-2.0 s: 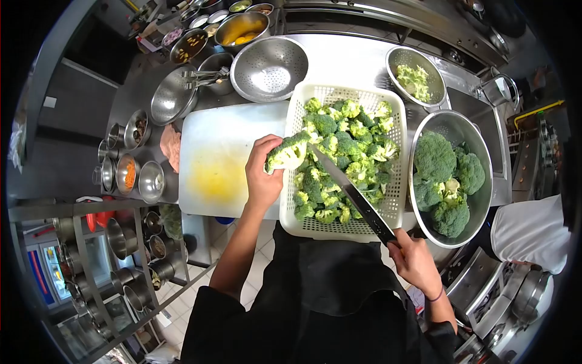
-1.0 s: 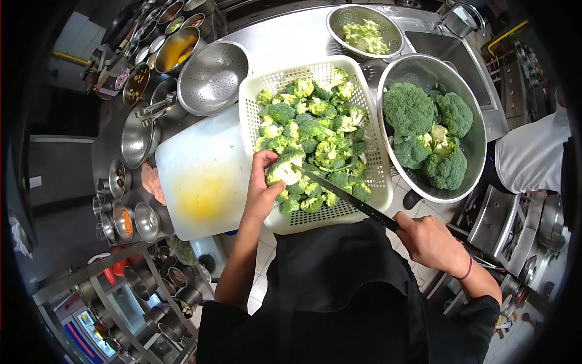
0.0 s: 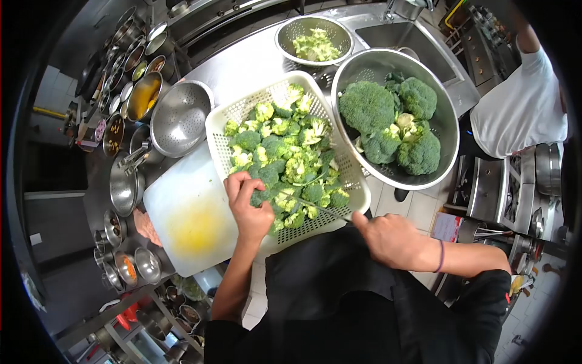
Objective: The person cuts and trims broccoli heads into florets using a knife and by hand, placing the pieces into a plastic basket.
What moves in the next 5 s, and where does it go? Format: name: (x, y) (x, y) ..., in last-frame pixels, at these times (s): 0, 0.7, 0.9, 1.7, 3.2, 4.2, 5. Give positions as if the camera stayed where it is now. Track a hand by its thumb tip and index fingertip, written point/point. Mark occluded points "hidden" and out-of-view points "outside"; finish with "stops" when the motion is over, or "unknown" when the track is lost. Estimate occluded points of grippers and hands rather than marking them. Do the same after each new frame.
large knife with orange handle: (329, 212) (287, 181) (314, 167) (231, 169) (262, 165) (463, 145) (465, 147)
broccoli chunk: (262, 185) (241, 182) (237, 193) (247, 200) (264, 216) hidden hidden
large broccoli head: (366, 106) (366, 106) (366, 106) (366, 106) (366, 106) (383, 105) (387, 105)
left hand: (259, 202)/(260, 191) (235, 185)/(228, 167) (221, 197)/(222, 175) (208, 191)/(238, 168) (251, 221)/(257, 168) (381, 126)/(389, 87) (395, 127)/(391, 84)
right hand: (374, 235)/(368, 221) (322, 212)/(329, 207) (334, 197)/(339, 195) (272, 216)/(269, 205) (286, 196)/(281, 184) (467, 176)/(463, 165) (470, 177)/(465, 165)

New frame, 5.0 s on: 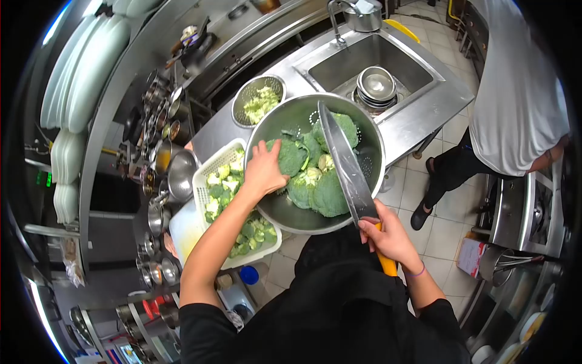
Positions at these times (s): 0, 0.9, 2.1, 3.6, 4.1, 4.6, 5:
large knife with orange handle: (355, 187) (220, 199) (209, 213) (171, 221) (183, 211) (174, 223) (195, 206)
large broccoli head: (286, 157) (222, 204) (181, 213) (197, 232) (199, 233) (202, 240) (187, 235)
left hand: (285, 178)/(277, 140) (210, 233)/(213, 206) (187, 226)/(166, 217) (181, 242)/(186, 220) (176, 235)/(187, 216) (180, 237)/(191, 218) (167, 239)/(174, 221)
right hand: (360, 223)/(359, 208) (266, 221)/(265, 216) (211, 229)/(214, 225) (184, 253)/(184, 248) (189, 240)/(190, 236) (185, 248)/(187, 243) (202, 232)/(202, 231)

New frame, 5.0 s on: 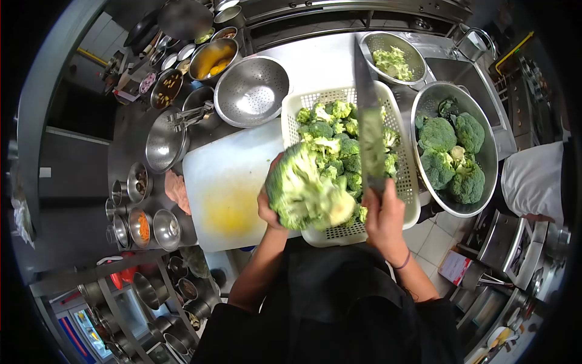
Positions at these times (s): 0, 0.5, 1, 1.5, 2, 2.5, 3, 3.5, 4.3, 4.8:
large knife with orange handle: (372, 146) (307, 161) (293, 156) (339, 146) (324, 148) (357, 120) (356, 155) (382, 145) (384, 156) (383, 140)
large broccoli head: (305, 189) (310, 170) (308, 168) (308, 151) (321, 156) (300, 139) (325, 147) (294, 124) (286, 124) (291, 123)
left hand: (257, 191)/(286, 157) (268, 166)/(294, 153) (265, 164)/(290, 152) (281, 152)/(292, 133) (294, 161)/(292, 133) (300, 159)/(267, 121) (321, 171)/(310, 130) (301, 147)/(273, 117) (285, 145)/(271, 108) (260, 131)/(277, 111)
right hand: (370, 191)/(375, 191) (367, 194)/(372, 189) (349, 191)/(354, 186) (358, 184)/(361, 181) (352, 183)/(359, 180) (370, 171)/(375, 166) (356, 179)/(352, 174) (382, 184)/(387, 171) (383, 181)/(384, 176) (384, 195)/(392, 187)

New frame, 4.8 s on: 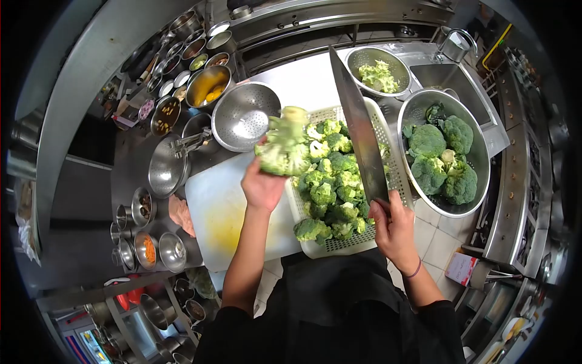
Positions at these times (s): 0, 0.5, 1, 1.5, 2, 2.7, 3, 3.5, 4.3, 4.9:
large knife with orange handle: (367, 155) (397, 151) (472, 175) (471, 177) (464, 155) (468, 177) (458, 174) (472, 158) (388, 192) (382, 202)
large broccoli head: (284, 146) (377, 136) (477, 155) (471, 142) (475, 151) (462, 161) (461, 180) (430, 168) (307, 177) (317, 169)
left hand: (256, 155)/(270, 136) (383, 157)/(364, 118) (479, 167)/(472, 131) (467, 156)/(475, 128) (469, 164)/(481, 138) (445, 145)/(462, 155) (444, 149)/(461, 157) (415, 178)/(419, 146) (309, 181)/(291, 161) (321, 177)/(299, 167)
right hand: (373, 205)/(380, 196) (414, 211)/(417, 197) (468, 224)/(475, 211) (474, 230)/(480, 218) (459, 193)/(466, 182) (486, 193)/(488, 186) (483, 188)/(484, 185) (472, 207)/(478, 196) (424, 225)/(425, 217) (422, 230)/(421, 223)

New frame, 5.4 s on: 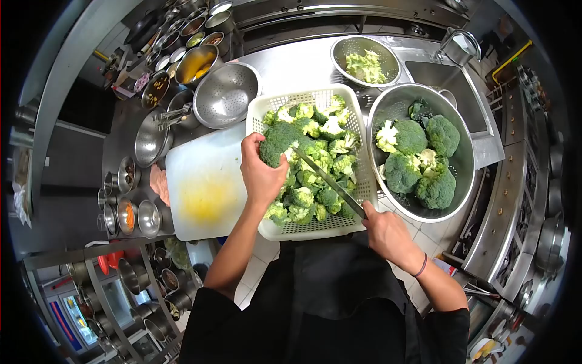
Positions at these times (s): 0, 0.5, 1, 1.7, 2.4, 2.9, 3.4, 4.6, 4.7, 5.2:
large knife with orange handle: (338, 189) (338, 176) (352, 173) (337, 199) (351, 184) (335, 199) (335, 201) (345, 169) (351, 167) (353, 131)
large broccoli head: (283, 144) (271, 154) (267, 161) (274, 160) (265, 156) (284, 161) (270, 164) (259, 138) (267, 145) (355, 168)
left hand: (282, 155)/(263, 138) (262, 154)/(259, 142) (252, 172)/(256, 145) (286, 170)/(262, 147) (245, 153)/(255, 143) (269, 169)/(281, 146) (279, 173)/(260, 153) (252, 141)/(252, 126) (256, 146)/(262, 132) (349, 155)/(352, 152)
right hand: (373, 227)/(370, 215) (364, 216)/(369, 206) (366, 210)/(371, 199) (372, 238)/(375, 232) (366, 226)/(371, 218) (360, 242)/(366, 233) (378, 243)/(377, 234) (362, 200)/(363, 188) (362, 205)/(366, 194) (387, 193)/(388, 179)

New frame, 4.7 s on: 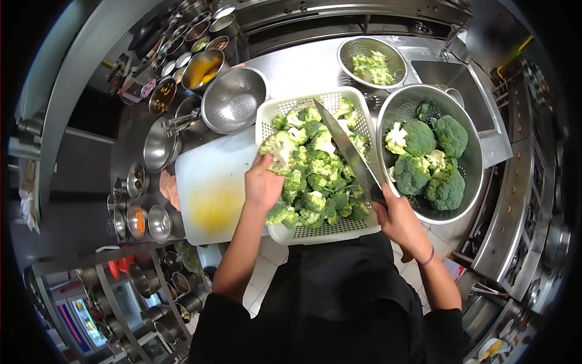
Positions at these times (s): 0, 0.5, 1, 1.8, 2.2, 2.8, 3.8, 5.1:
large knife with orange handle: (361, 171) (363, 137) (374, 133) (397, 125) (330, 122) (297, 142) (468, 145) (487, 179)
large broccoli head: (277, 151) (365, 173) (444, 183) (356, 166) (303, 160) (286, 170) hidden hidden
round broccoli head: (450, 136) (450, 136) (450, 136) (450, 136) (450, 136) (450, 136) (450, 136) (412, 97)
broccoli floret: (281, 215) (281, 215) (281, 215) (281, 215) (281, 215) hidden (297, 217) hidden
left hand: (266, 152)/(272, 138) (359, 160)/(363, 157) (451, 183)/(442, 161) (339, 148)/(369, 135) (274, 142)/(312, 128) (290, 168)/(300, 151) (287, 232)/(281, 205) (424, 114)/(410, 84)
right hand: (373, 209)/(377, 198) (397, 197)/(399, 184) (454, 217)/(460, 205) (380, 191)/(390, 174) (330, 191)/(334, 182) (305, 195)/(311, 188) (472, 174)/(468, 155) (484, 209)/(484, 192)

